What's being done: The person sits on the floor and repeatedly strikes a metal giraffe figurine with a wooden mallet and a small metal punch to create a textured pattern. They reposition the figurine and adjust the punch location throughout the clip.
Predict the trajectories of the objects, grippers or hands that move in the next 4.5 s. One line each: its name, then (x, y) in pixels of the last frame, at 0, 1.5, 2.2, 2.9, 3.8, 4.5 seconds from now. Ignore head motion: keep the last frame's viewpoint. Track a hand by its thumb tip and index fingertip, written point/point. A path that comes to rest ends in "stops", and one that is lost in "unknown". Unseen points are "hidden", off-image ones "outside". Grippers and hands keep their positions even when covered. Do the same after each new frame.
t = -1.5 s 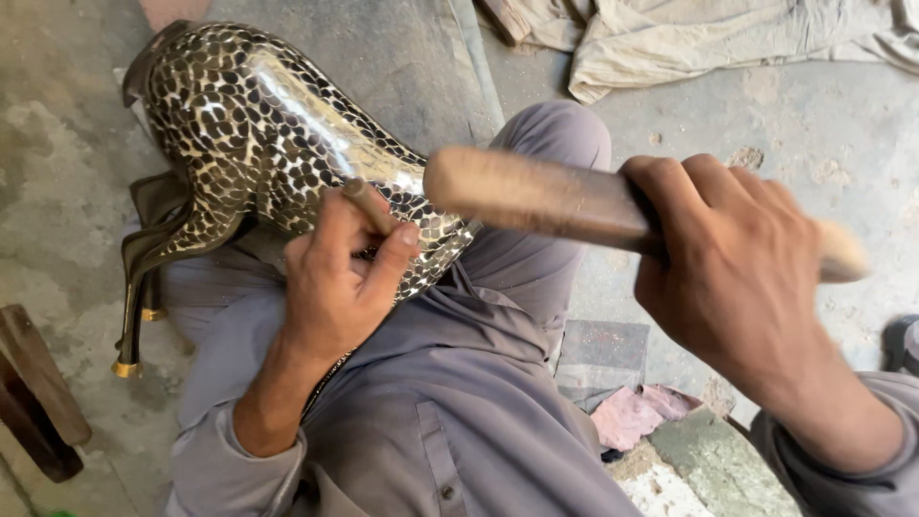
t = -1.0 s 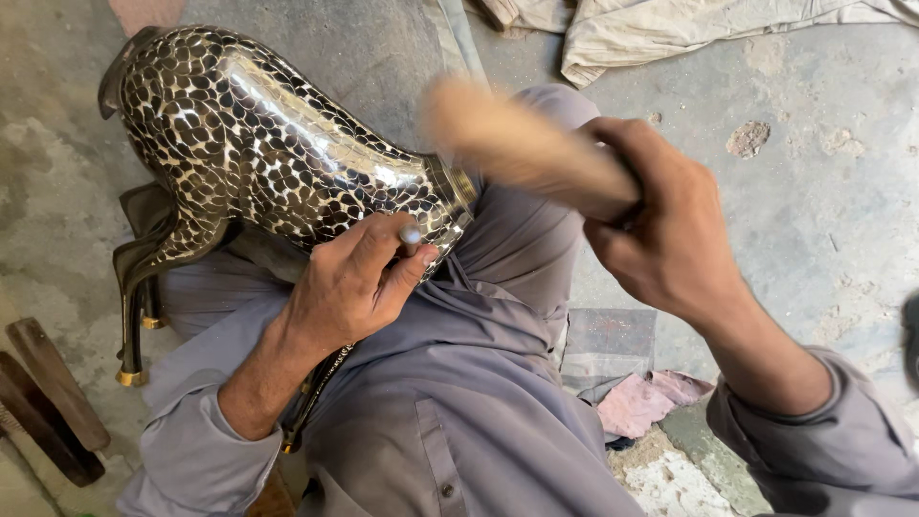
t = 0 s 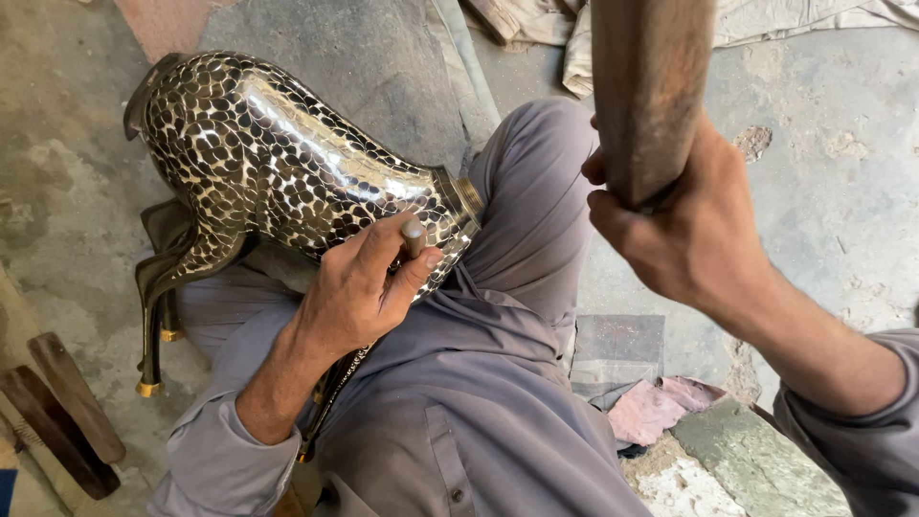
wooden mallet stick: (649, 101) (591, 202) (583, 236) (595, 237) (653, 233) (608, 256)
small metal punch: (412, 240) (413, 254) (451, 258) stops
left hand: (434, 256)/(422, 222) (438, 264)/(422, 238) (456, 284)/(459, 244) (455, 283)/(463, 246) (451, 280)/(464, 239) (445, 280)/(462, 237)
right hand: (612, 191)/(613, 145) (634, 229)/(611, 185) (604, 248)/(592, 206) (606, 272)/(608, 228) (611, 265)/(617, 232) (622, 276)/(622, 237)

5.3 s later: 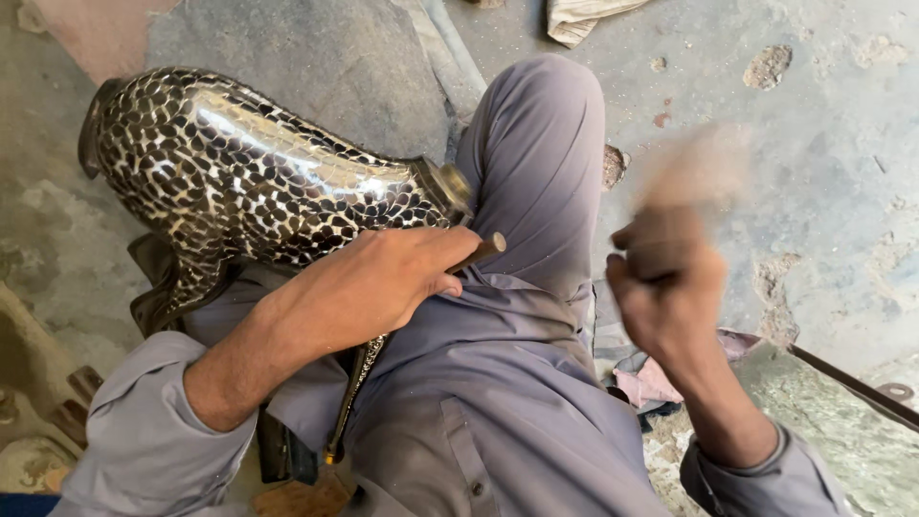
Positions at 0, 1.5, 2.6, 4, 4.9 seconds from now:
patterned metal giraffe figurine: (251, 175) (251, 175) (235, 113) (140, 175) (140, 175)
wooden mallet stick: (675, 215) (611, 235) (456, 214) (95, 261) (93, 304)
small metal punch: (477, 254) (423, 252) hidden hidden hidden
left hand: (455, 286)/(474, 250) (421, 275)/(399, 242) outside (265, 280)/(240, 285) (300, 266)/(267, 264)
right hand: (623, 256)/(641, 215) (623, 251)/(605, 207) (464, 271)/(444, 228) (103, 231)/outside (89, 239)/outside

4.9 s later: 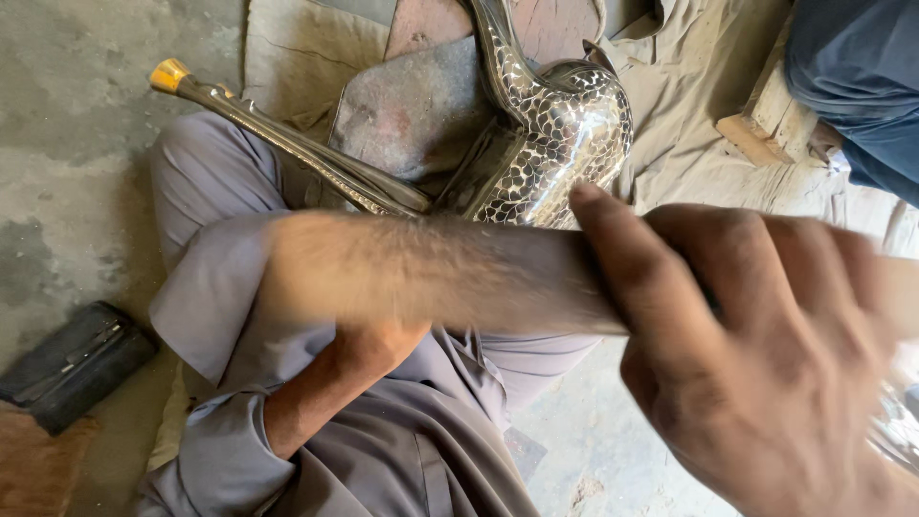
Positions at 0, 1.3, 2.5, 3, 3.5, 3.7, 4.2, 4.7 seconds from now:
wooden mallet stick: (589, 280) (624, 288) (625, 246) (715, 253) (751, 159) (713, 196) (704, 156) (695, 240)
small metal punch: hidden hidden hidden (455, 211) (468, 213) (469, 208) (474, 209) (480, 223)
left hand: (442, 271)/(420, 248) (443, 272)/(426, 243) (437, 264)/(426, 246) (478, 238)/(459, 190) (490, 240)/(471, 196) (489, 239)/(470, 191) (490, 240)/(474, 196) (496, 245)/(484, 203)
right hand: (640, 261)/(597, 184) (673, 289)/(654, 217) (671, 271)/(669, 177) (759, 307)/(779, 197) (716, 258)/(766, 164) (732, 198)/(739, 137) (740, 229)/(727, 151) (727, 266)/(723, 180)

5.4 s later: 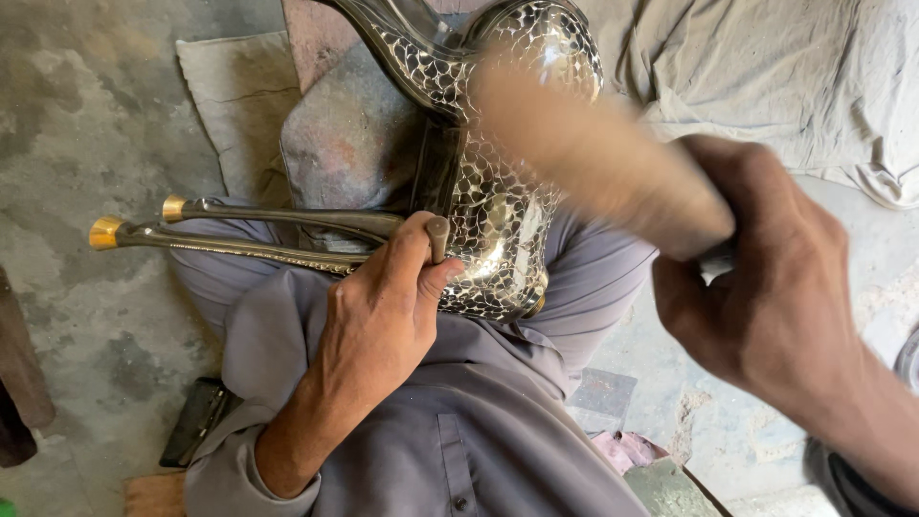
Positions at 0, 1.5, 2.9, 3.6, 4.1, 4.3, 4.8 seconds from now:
wooden mallet stick: (639, 184) (653, 171) (558, 315) (538, 304) (612, 293) (582, 319) (655, 265)
small metal punch: (437, 241) (466, 196) (216, 343) (240, 346) (262, 326) (295, 307) (423, 252)
left hand: (456, 265)/(430, 236) (475, 232)/(459, 183) (249, 352)/(231, 333) (269, 356)/(252, 338) (295, 340)/(276, 320) (329, 324)/(304, 301) (456, 270)/(431, 222)
right hand: (691, 240)/(661, 166) (690, 198)/(677, 129) (576, 290)/(560, 281) (564, 281)/(528, 263) (619, 311)/(609, 275) (609, 330)/(598, 292) (632, 318)/(660, 271)

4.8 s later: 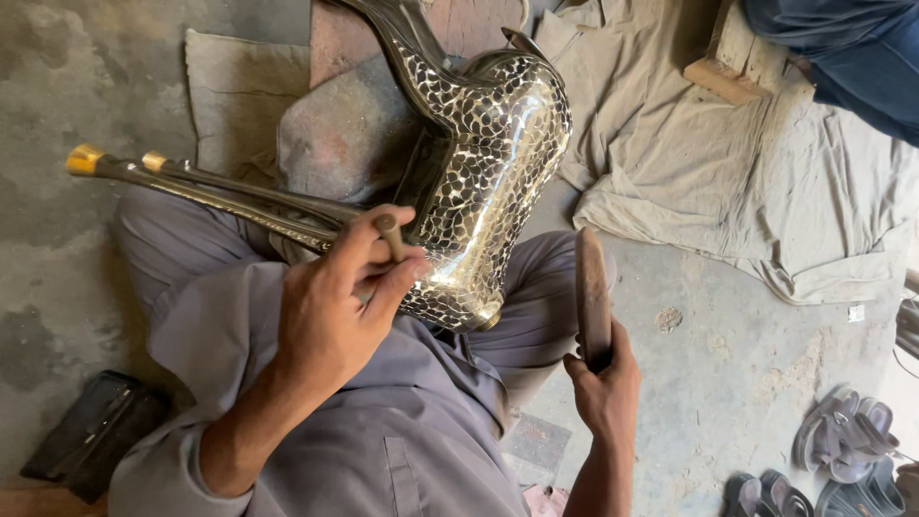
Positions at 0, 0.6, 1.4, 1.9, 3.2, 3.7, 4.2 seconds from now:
wooden mallet stick: (593, 309) (609, 234) (641, 150) (649, 205) (636, 197) (670, 266) (613, 255)
small metal punch: (392, 238) (460, 228) (452, 223) (448, 225) (445, 240) (390, 200) (381, 255)
left hand: (420, 261)/(405, 212) (474, 251)/(463, 217) (471, 247)/(447, 228) (467, 247)/(444, 229) (464, 260)/(449, 237) (426, 223)/(405, 191) (418, 270)/(387, 225)
right hand: (569, 356)/(596, 315) (629, 251)/(628, 202) (654, 205)/(639, 148) (664, 212)/(647, 162) (680, 251)/(665, 189) (641, 323)/(666, 283) (617, 308)/(635, 253)

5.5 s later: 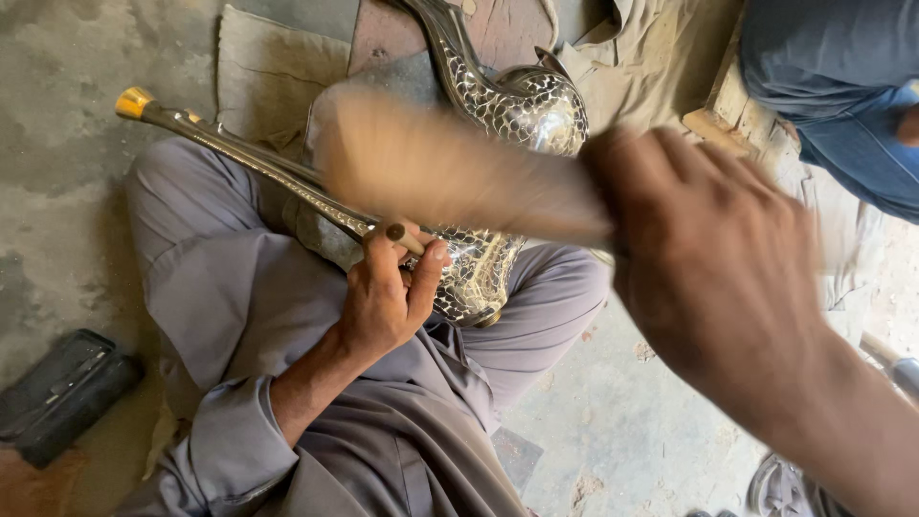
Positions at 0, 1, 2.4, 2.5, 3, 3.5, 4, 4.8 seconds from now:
wooden mallet stick: (567, 198) (641, 212) (518, 132) (542, 185) (551, 194) (576, 181) (574, 168) (581, 183)
small metal punch: (408, 240) (414, 242) (395, 220) (400, 222) hidden hidden hidden hidden
left hand: (439, 248)/(416, 239) (444, 256)/(425, 236) (428, 230)/(403, 204) (425, 229)/(405, 211) (420, 244)/(410, 237) (418, 234)/(407, 220) (425, 235)/(407, 231) (423, 245)/(389, 233)
right hand: (613, 198)/(611, 173) (632, 177)/(630, 165) (573, 233)/(578, 106) (590, 204)/(562, 131) (587, 173)/(581, 121) (589, 132)/(564, 102) (587, 127)/(584, 125) (574, 182)/(567, 145)

